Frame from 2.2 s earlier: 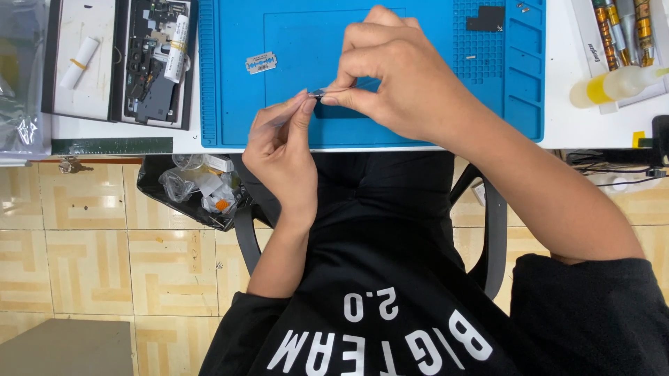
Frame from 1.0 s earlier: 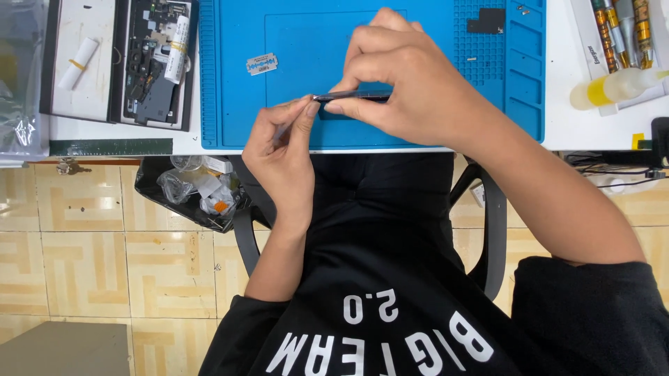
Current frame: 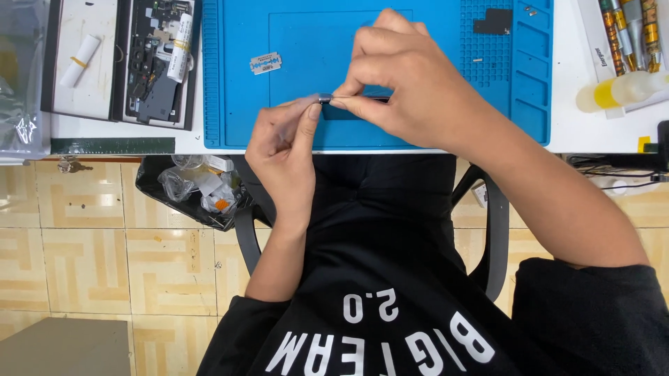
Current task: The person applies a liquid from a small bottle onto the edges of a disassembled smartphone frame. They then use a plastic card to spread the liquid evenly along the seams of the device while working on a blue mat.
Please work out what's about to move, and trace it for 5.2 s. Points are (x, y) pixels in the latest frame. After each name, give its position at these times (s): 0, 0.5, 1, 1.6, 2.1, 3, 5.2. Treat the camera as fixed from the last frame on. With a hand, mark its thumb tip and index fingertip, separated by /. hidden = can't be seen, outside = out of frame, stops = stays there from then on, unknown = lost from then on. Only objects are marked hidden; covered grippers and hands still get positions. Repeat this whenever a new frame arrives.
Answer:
clear plastic sheet: (311, 103) (319, 102) (322, 102) (316, 85) (333, 86) (307, 106) (307, 99)
left hand: (314, 107)/(309, 101) (316, 108)/(311, 104) (310, 109)/(307, 112) (334, 111)/(318, 87) (328, 101)/(321, 88) (317, 107)/(317, 111) unknown
right hand: (332, 104)/(348, 106) (338, 97)/(356, 103) (328, 96)/(346, 96) (336, 87)/(359, 95) (344, 83)/(365, 93) (330, 96)/(349, 97) (334, 107)/(329, 95)

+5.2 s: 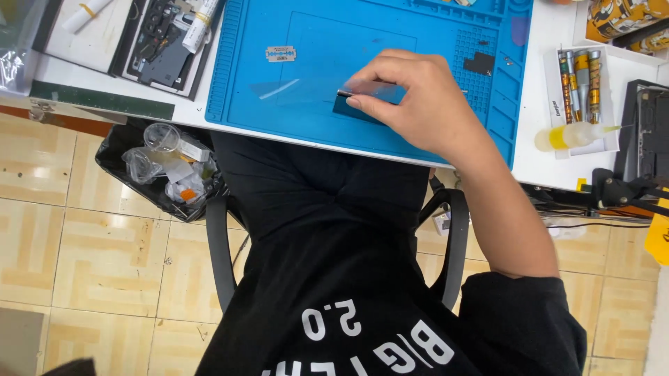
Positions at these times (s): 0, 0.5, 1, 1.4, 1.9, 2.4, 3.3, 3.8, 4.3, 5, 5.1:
clear plastic sheet: (326, 90) (319, 93) (328, 104) (336, 88) (333, 85) (341, 80) (341, 84) (347, 84) (344, 88) (346, 76) (346, 74)
right hand: (349, 101)/(346, 90) (349, 102)/(344, 88) (354, 111)/(359, 105) (353, 105)/(359, 102) (352, 89)/(362, 91) (354, 86)/(368, 92) (353, 88)/(365, 90) (354, 82)/(367, 88) (354, 86)/(370, 89) (359, 83)/(377, 90) (362, 84)/(376, 93)

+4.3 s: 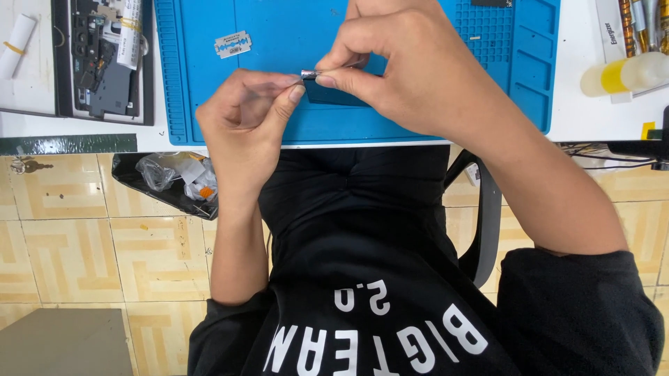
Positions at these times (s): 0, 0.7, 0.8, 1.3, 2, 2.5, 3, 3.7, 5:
disassembled smartphone: (383, 90) (386, 92) (387, 92) (390, 92) (387, 97) (381, 95) (384, 92) (386, 94) (385, 106)
clear plastic sheet: (303, 80) (301, 65) (299, 64) (301, 65) (305, 84) (303, 90) (302, 81) (304, 77) (296, 99)
left hand: (298, 87)/(291, 79) (301, 90)/(295, 78) (303, 93)/(294, 78) (304, 88)/(295, 73) (301, 95)/(295, 87) (302, 94)/(293, 89) (299, 92)/(290, 87) (305, 91)/(296, 90) (316, 106)/(304, 98)
right hand: (315, 75)/(336, 76) (321, 71)/(345, 76) (324, 72)/(345, 81) (326, 73)/(355, 83) (320, 84)/(338, 92) (319, 84)/(328, 84) (321, 74)/(336, 78) (331, 76)/(346, 86) (328, 102)/(332, 91)

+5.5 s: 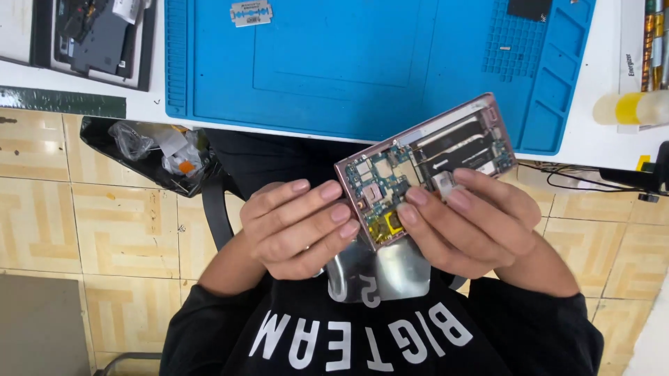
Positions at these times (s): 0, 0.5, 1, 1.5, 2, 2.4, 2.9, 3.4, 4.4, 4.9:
disassembled smartphone: (424, 169) (451, 185) (406, 85) (395, 85) (401, 77) (405, 75) (413, 79) (416, 85) (407, 89) (378, 92)
clear plastic sheet: (378, 272) (384, 292) (333, 53) (308, 41) (319, 32) (333, 26) (378, 15) (388, 25) (400, 27) (390, 27)
small squeeze bottle with yellow label: (636, 108) (636, 108) (636, 108) (636, 108) (636, 108) (636, 108) (636, 108) (636, 108) (558, 145) (414, 88)
left hand: (348, 227)/(354, 227) (346, 246)/(350, 254) (325, 64)/(326, 60) (317, 54)/(305, 21) (328, 36)/(318, 18) (342, 36)/(332, 22) (352, 41)/(341, 18) (360, 54)/(350, 20) (323, 46)/(327, 21) (316, 51)/(320, 26)
right hand: (416, 206)/(404, 210) (428, 250)/(413, 244) (372, 75)/(380, 58) (370, 51)/(363, 46) (384, 40)/(379, 33) (404, 36)/(400, 42) (415, 50)/(432, 72) (416, 69)/(425, 71) (532, 168)/(656, 120) (389, 122)/(412, 60)

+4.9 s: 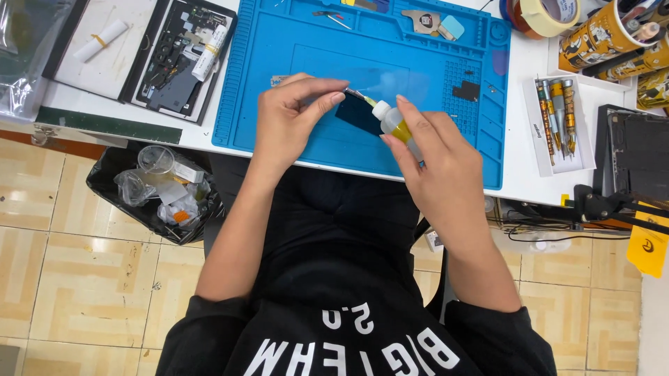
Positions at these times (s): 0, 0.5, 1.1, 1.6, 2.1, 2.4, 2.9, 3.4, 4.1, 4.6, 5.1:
disassembled smartphone: (378, 123) (385, 122) (400, 125) (401, 128) (388, 127) (391, 125) (396, 125) (399, 128) (398, 126) (397, 123) (402, 126)
clear plastic sheet: (387, 86) (389, 84) (385, 87) (386, 97) (361, 100) (353, 101) (352, 109) (348, 103) (350, 106) (351, 97) (360, 98)
small squeeze bottle with yellow label: (399, 127) (410, 130) (580, 153) (551, 157) stops
left hand: (341, 97)/(345, 83) (340, 97)/(346, 85) (349, 100)/(349, 90) (342, 109)/(344, 99) (338, 114)/(334, 105) (339, 113)/(335, 103) (337, 115)/(332, 109) (340, 118)/(337, 111) (340, 115)/(332, 105) (337, 114)/(331, 106) (345, 111)/(341, 104)
right hand: (386, 141)/(401, 101) (398, 140)/(411, 99) (566, 153)/(601, 147) (450, 155)/(508, 104) (367, 107)/(368, 105) (359, 103)/(362, 103) (352, 103)/(362, 109) (360, 105)/(370, 112) (359, 106)/(368, 113) (362, 98)/(365, 103) (365, 106)/(372, 106)

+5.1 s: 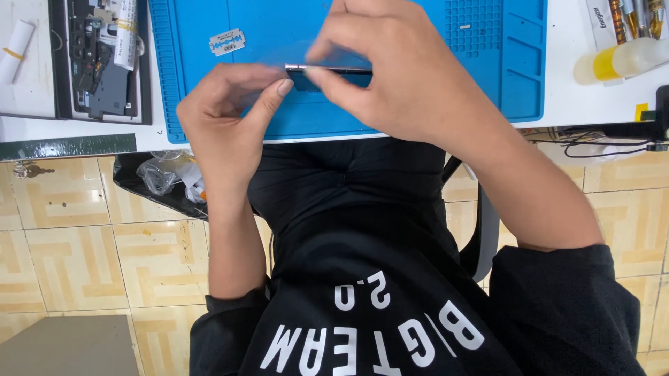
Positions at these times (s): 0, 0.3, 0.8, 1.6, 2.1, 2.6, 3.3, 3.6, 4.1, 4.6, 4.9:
clear plastic sheet: (299, 57) (288, 46) (282, 61) (274, 75) (279, 81) (274, 78) (282, 62) (285, 59) (280, 69) stops
left hand: (286, 81)/(276, 72) (288, 72)/(267, 61) (286, 75)/(252, 63) (290, 83)/(276, 71) (286, 88)/(270, 84) (284, 88)/(270, 81) (287, 82)/(274, 77) (287, 80)/(277, 72) (287, 82)/(275, 78) stops
right hand: (307, 68)/(317, 65) (306, 51)/(334, 66) (300, 56)/(318, 67) (300, 67)/(322, 74) (302, 78)/(325, 77) (289, 72)/(315, 72) (306, 64)/(328, 74) (310, 62)/(331, 73) (303, 65)/(321, 75) (300, 65)/(310, 68) (301, 61)/(322, 69)

